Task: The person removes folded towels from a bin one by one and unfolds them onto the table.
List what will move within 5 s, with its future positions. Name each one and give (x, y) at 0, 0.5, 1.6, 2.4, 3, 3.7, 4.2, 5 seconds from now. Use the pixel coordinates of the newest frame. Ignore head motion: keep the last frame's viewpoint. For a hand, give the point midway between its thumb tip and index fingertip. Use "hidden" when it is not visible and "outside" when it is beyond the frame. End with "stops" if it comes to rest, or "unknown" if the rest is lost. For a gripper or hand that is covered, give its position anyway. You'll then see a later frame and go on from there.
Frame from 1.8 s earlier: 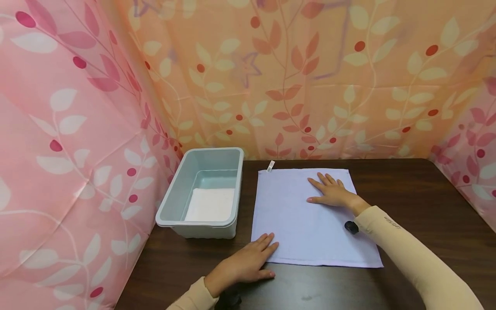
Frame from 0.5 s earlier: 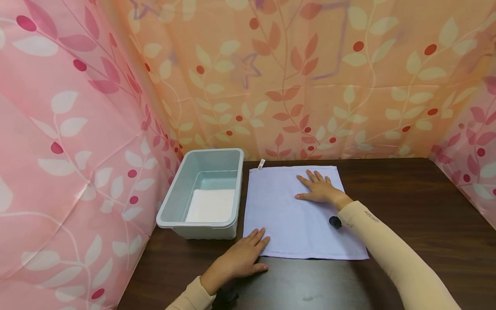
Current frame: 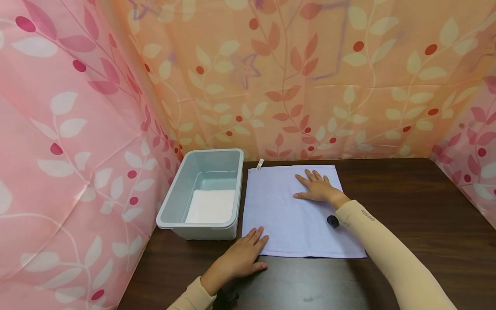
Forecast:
right hand: (295, 186) (295, 185) (294, 184) (240, 169) (204, 156) (183, 165) (186, 171) (192, 181)

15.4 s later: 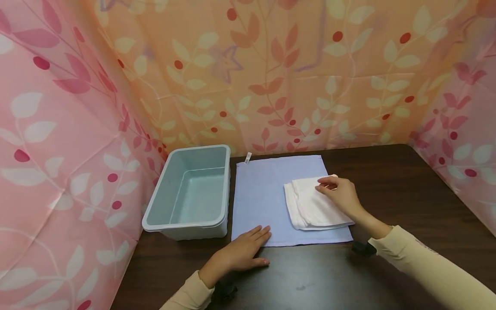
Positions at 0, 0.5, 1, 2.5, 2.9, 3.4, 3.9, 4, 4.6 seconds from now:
white towel: (318, 204) (318, 204) (319, 200) (314, 205) (318, 205) (328, 201) (345, 198) (347, 198) (348, 201)
right hand: (317, 185) (299, 209) (299, 213) (311, 196) (325, 193) (356, 187) (391, 187) (395, 187) (408, 203)

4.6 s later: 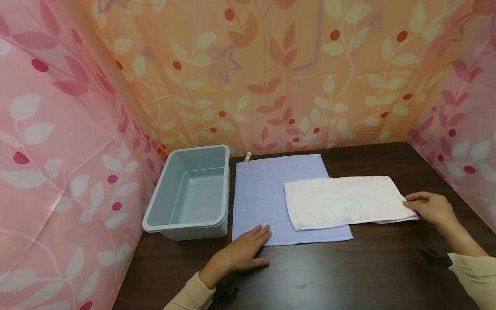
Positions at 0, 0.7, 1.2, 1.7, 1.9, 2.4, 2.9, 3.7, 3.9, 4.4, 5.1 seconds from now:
white towel: (348, 200) (347, 199) (347, 199) (347, 199) (347, 200) (347, 200) (347, 200) (339, 197) (337, 194) (339, 192) (346, 194)
right hand: (408, 201) (390, 197) (313, 213) (294, 230) (293, 230) (294, 226) (298, 216) (308, 165) (308, 155) (302, 152) (297, 161)

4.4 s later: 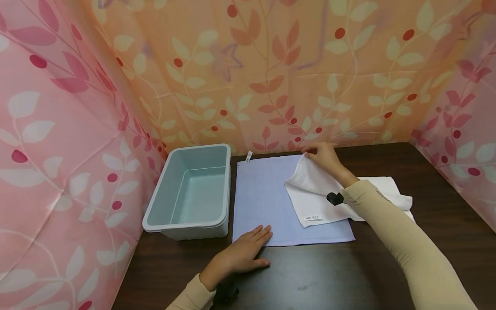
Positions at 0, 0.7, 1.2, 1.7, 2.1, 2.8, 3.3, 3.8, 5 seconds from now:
right hand: (304, 152) (299, 161) (302, 163) (313, 159) (349, 173) (391, 193) (397, 181) (391, 159) (381, 168)

